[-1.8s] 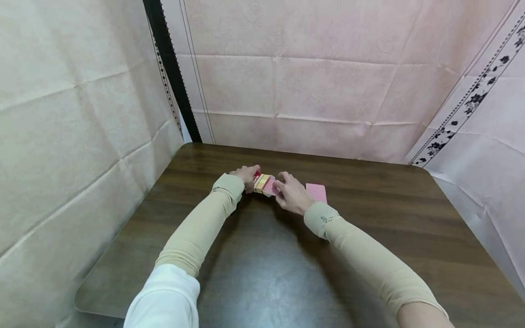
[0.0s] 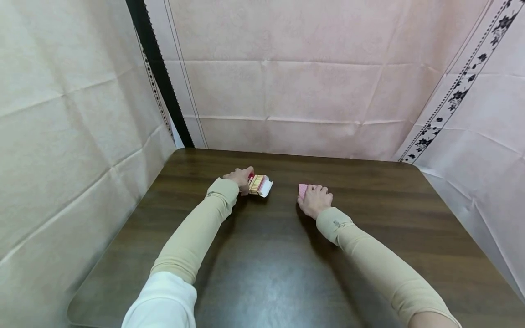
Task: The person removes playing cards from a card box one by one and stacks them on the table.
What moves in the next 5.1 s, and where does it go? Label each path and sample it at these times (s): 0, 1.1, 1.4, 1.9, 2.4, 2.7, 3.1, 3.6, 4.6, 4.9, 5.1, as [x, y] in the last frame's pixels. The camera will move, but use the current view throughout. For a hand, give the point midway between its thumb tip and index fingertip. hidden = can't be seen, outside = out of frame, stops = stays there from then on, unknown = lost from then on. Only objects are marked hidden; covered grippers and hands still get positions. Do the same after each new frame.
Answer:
pink-backed playing card: hidden hidden hidden [270, 185] [265, 186] [262, 187] [263, 187] [267, 185] [299, 184] [301, 187] [303, 189]
right hand: [303, 193] [271, 187] [264, 196] [265, 194] [260, 195] [262, 192] [261, 192] [267, 190] [298, 187] [302, 189] [303, 191]

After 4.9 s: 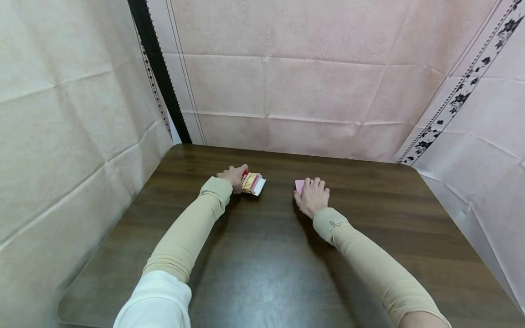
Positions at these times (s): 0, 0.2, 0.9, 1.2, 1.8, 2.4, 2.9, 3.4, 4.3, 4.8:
red and yellow card box: [249, 181] [250, 182] [252, 182] [255, 183] [262, 184] [259, 183] [257, 184] [251, 182] stops
pink-backed playing card: [300, 187] [302, 189] [303, 190] [312, 193] [312, 193] [312, 193] [312, 193] [312, 193] hidden hidden
pink-backed playing card: hidden hidden hidden hidden hidden [271, 186] [269, 189] [273, 187] [305, 186] [303, 191]
left hand: [241, 181] [242, 182] [244, 182] [248, 182] [255, 183] [251, 183] [250, 183] [243, 182] stops
right hand: [300, 189] [301, 191] [301, 189] [280, 188] [267, 196] [267, 194] [267, 193] [276, 191] [303, 189] [301, 192]

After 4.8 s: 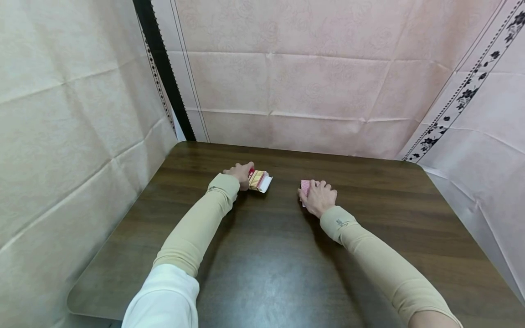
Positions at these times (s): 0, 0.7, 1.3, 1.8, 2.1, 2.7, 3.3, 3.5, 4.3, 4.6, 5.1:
right hand: [304, 189] [305, 190] [301, 188] [302, 186] [301, 183] [270, 184] [267, 192] [267, 192] [266, 191] [269, 192] [277, 189]

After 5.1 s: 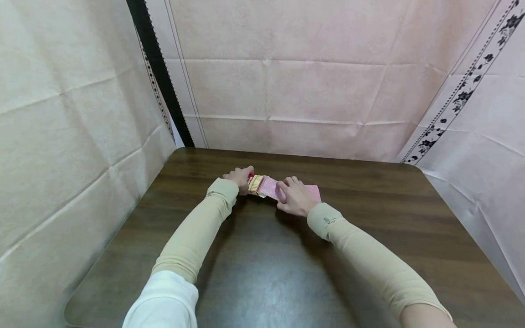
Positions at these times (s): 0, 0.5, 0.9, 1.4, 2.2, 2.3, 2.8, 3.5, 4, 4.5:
pink-backed playing card: [271, 188] [294, 183] [307, 188] [307, 193] [309, 200] [309, 200] [309, 200] [309, 200] [309, 200] hidden
pink-backed playing card: hidden hidden hidden hidden hidden hidden hidden [271, 189] [270, 191] [283, 187]
right hand: [276, 195] [294, 189] [304, 193] [303, 194] [298, 190] [298, 189] [273, 190] [269, 198] [266, 194] [286, 191]

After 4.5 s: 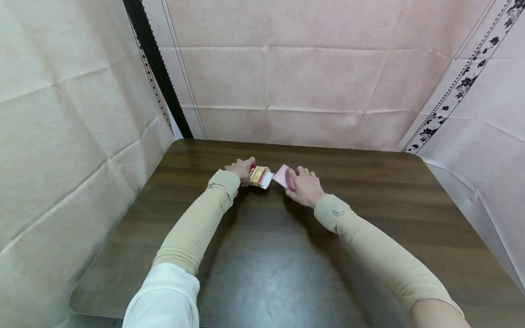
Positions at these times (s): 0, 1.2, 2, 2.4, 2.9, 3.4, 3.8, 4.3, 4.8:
pink-backed playing card: [282, 177] [304, 183] [311, 185] [311, 185] [311, 185] [311, 185] hidden hidden hidden
pink-backed playing card: hidden hidden hidden [269, 179] [268, 181] [270, 182] [286, 175] [305, 179] [304, 183]
right hand: [285, 181] [303, 184] [267, 186] [268, 189] [267, 188] [273, 187] [288, 180] [304, 182] [302, 183]

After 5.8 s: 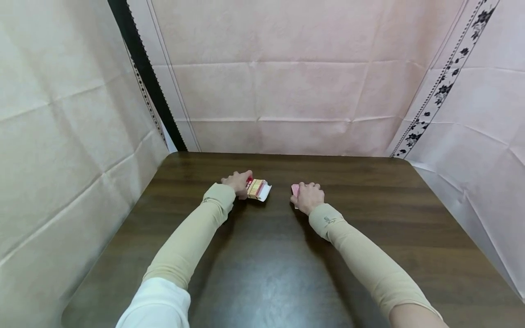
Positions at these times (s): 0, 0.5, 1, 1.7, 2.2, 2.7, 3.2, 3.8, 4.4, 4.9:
pink-backed playing card: hidden hidden hidden hidden [265, 190] [266, 191] [285, 183] [297, 189] [297, 193] [303, 191]
right hand: [296, 193] [295, 193] [290, 188] [264, 197] [265, 196] [265, 195] [283, 186] [296, 189] [295, 188] [262, 190]

